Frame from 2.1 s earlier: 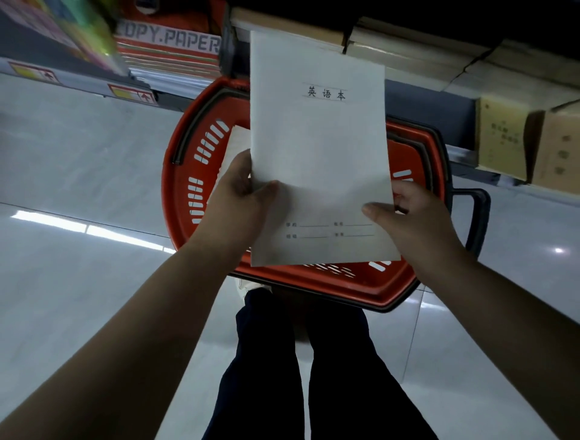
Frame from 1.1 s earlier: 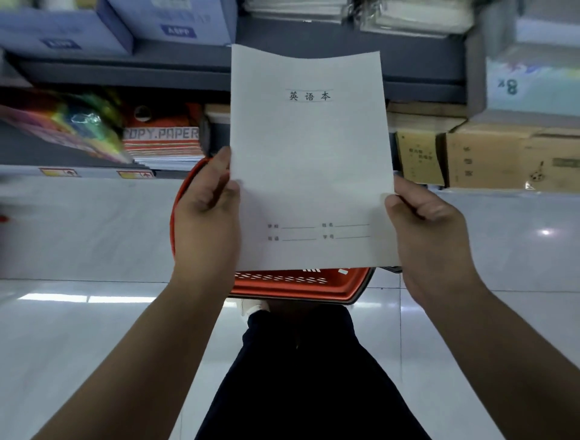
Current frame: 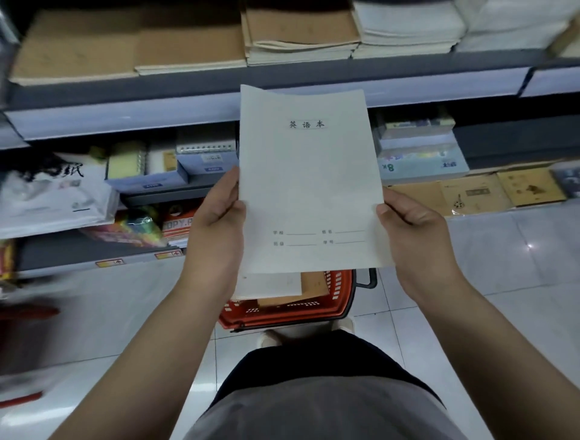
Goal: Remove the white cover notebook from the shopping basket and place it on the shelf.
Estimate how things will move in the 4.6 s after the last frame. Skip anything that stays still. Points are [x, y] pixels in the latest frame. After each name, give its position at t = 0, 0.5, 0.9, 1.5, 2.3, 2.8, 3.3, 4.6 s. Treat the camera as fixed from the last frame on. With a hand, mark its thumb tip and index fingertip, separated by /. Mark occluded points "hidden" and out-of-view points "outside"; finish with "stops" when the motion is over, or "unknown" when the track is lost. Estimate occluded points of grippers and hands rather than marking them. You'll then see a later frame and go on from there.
white cover notebook: [310, 178] [324, 131] [358, 83] [401, 26] [424, 39] [420, 31] [421, 3] outside
left hand: [240, 206]/[250, 165] [234, 158]/[258, 101] [268, 92]/[292, 33] [334, 73]/outside [412, 96]/[390, 33] [400, 104]/[384, 51] [393, 71]/[381, 37] [394, 47]/[365, 19]
right hand: [378, 206]/[365, 187] [410, 172]/[399, 145] [444, 121]/[440, 93] [481, 55]/[475, 27] [483, 56]/[481, 43] [469, 66]/[471, 47] [462, 65]/[477, 36] [447, 28]/[467, 40]

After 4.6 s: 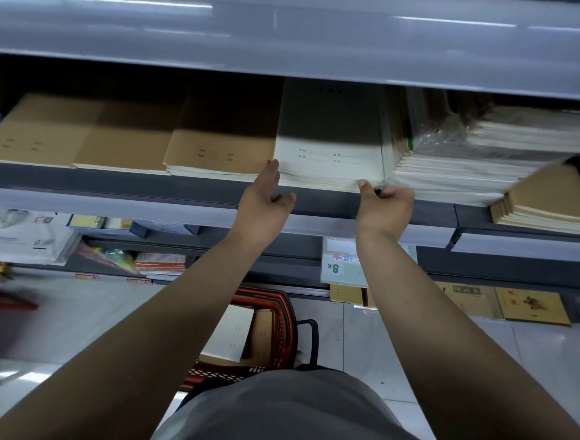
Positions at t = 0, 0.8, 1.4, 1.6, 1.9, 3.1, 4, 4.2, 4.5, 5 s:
white cover notebook: [330, 132] [324, 142] stops
white cover notebook: [230, 333] [230, 333] [230, 333] [230, 333] [230, 333] [230, 333] [230, 333] [230, 333] [230, 333] [219, 320]
left hand: [289, 198]/[272, 162] [225, 182]/[233, 166] [62, 250]/[112, 224] [49, 286]/[97, 258] [82, 307]/[118, 284] [181, 307]/[191, 302] [203, 329]/[208, 331] [206, 336]/[210, 341] [207, 339]/[209, 345] [211, 341]/[215, 340]
right hand: [365, 177]/[383, 193] [337, 179]/[325, 166] [180, 262]/[197, 232] [130, 308]/[171, 262] [141, 322]/[176, 288] [207, 305]/[211, 302] [219, 308]/[222, 305] [221, 315]/[229, 303] [224, 326]/[233, 305] [233, 334]/[232, 302]

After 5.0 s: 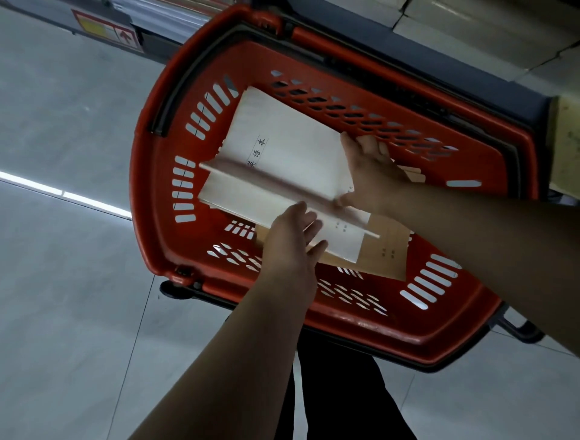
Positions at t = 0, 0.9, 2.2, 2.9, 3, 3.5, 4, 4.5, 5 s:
white cover notebook: [290, 166] [308, 172] hidden hidden hidden hidden hidden hidden hidden
left hand: [304, 209]/[312, 208] [314, 226]/[312, 220] unknown
right hand: [335, 202]/[345, 130] [345, 234]/[358, 159] unknown

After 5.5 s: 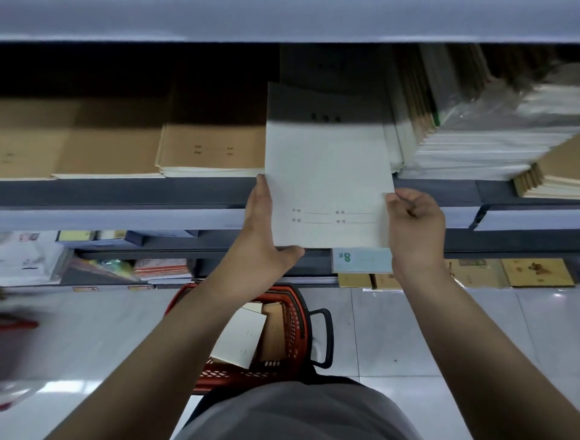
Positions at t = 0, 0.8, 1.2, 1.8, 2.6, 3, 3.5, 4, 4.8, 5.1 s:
white cover notebook: [329, 166] [337, 128] [337, 113] [338, 106] [326, 136] stops
left hand: [299, 245]/[260, 173] [297, 194]/[276, 154] [299, 169]/[282, 137] [289, 159]/[282, 137] [170, 229]/[197, 207] [103, 299]/[134, 271] unknown
right hand: [393, 193]/[394, 188] [376, 197]/[399, 169] [394, 171]/[401, 162] [391, 165]/[386, 173] [288, 206]/[261, 197] [202, 287]/[188, 265] [199, 299]/[194, 283] [212, 296]/[211, 292] [216, 303]/[226, 298] [228, 310]/[232, 313]

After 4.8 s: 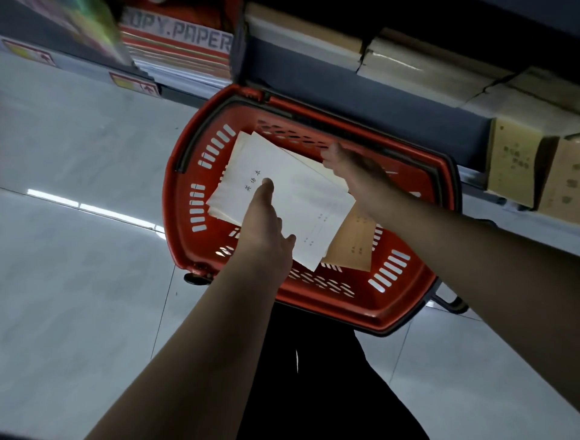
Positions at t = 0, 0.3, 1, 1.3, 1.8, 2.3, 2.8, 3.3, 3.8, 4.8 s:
white cover notebook: [284, 200] [284, 200] [286, 193] [286, 195] [294, 198] [324, 210] [381, 172] outside hidden hidden
left hand: [268, 177]/[266, 196] [272, 206]/[266, 225] [287, 233]/[287, 228] [281, 231]/[278, 211] [263, 215]/[257, 179] [255, 222]/[249, 167] [275, 181]/[319, 88] unknown
right hand: [330, 133]/[319, 140] [314, 166]/[310, 176] [303, 166]/[318, 161] [304, 176]/[320, 165] [333, 206]/[333, 212] [385, 246]/[377, 230] [485, 256]/[500, 251] unknown

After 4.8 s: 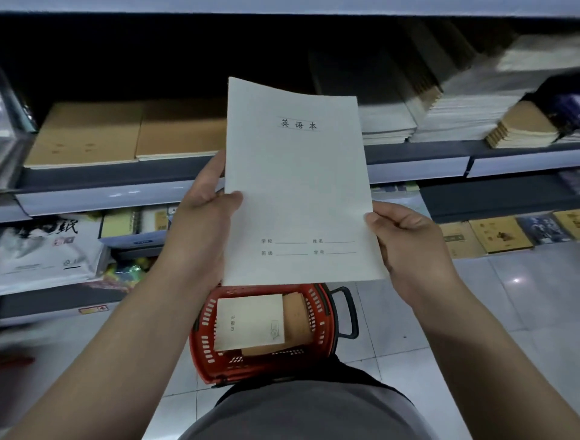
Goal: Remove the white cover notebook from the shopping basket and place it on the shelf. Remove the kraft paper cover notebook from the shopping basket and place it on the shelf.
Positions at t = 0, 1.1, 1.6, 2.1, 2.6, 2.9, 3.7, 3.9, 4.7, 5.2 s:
white cover notebook: [301, 181] [370, 125] [373, 114] [375, 101] [371, 89] [372, 88] [368, 100] [368, 100] [368, 100] hidden
left hand: [238, 193]/[243, 139] [352, 164]/[330, 130] [360, 174]/[324, 128] [354, 158]/[327, 121] [337, 134]/[325, 111] [335, 131]/[325, 107] [328, 134]/[330, 112] [313, 139]/[314, 120] [223, 245]/[230, 223] [193, 298]/[228, 285]
right hand: [367, 216]/[361, 205] [410, 146]/[410, 140] [406, 140]/[414, 128] [404, 151]/[409, 138] [401, 138]/[399, 125] [403, 139]/[399, 122] [413, 115]/[394, 109] [404, 121]/[376, 120] [296, 236]/[282, 231] [277, 259]/[268, 261]

